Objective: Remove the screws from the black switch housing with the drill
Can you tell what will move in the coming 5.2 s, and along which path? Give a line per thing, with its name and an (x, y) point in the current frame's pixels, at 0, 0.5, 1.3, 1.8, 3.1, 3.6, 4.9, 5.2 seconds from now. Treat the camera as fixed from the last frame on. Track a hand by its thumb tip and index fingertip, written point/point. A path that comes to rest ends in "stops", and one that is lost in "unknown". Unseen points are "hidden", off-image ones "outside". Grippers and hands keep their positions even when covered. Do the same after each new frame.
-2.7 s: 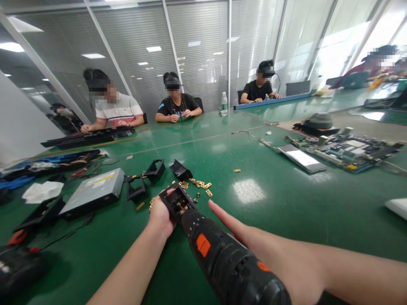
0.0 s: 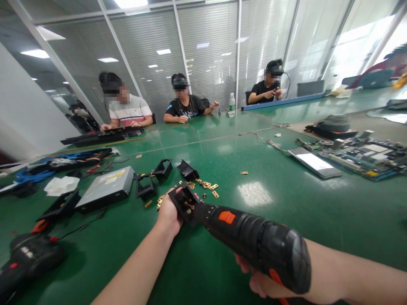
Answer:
black and orange cordless drill: (253, 239) (251, 243) (250, 254) (252, 252) hidden (252, 254) (245, 261) (245, 261)
right hand: outside/(251, 285) outside/(232, 274) outside/(251, 283) outside/(239, 277) unknown

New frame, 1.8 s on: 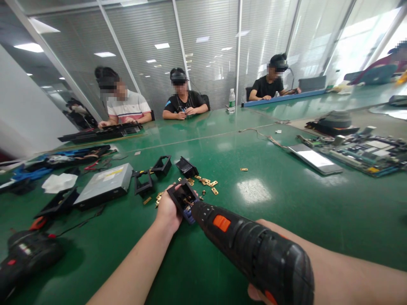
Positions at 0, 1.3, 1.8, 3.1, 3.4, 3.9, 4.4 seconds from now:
black and orange cordless drill: (252, 249) hidden (251, 252) (245, 260) (245, 259) (243, 263) (242, 263)

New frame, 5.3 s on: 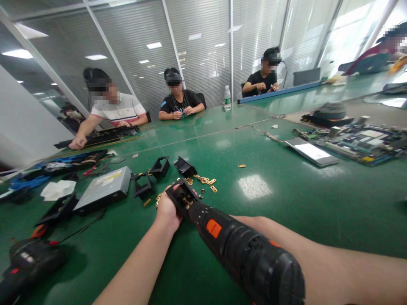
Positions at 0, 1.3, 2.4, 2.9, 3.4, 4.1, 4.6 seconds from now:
black and orange cordless drill: (243, 253) (243, 253) (235, 255) (235, 253) (241, 251) (247, 227) (248, 235)
right hand: outside/(206, 245) outside/(211, 245) outside/(223, 267) outside/(223, 264) outside/(255, 286) outside/(243, 262) outside/(241, 283)

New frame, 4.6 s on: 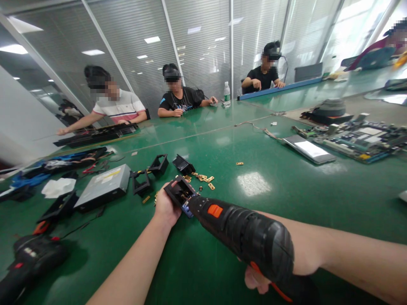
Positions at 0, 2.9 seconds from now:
black and orange cordless drill: (242, 231) (272, 214)
black switch housing: (181, 194) (188, 201)
left hand: (176, 182)/(185, 181) (185, 186)/(188, 184)
right hand: outside/(234, 276) (269, 303)/(250, 267)

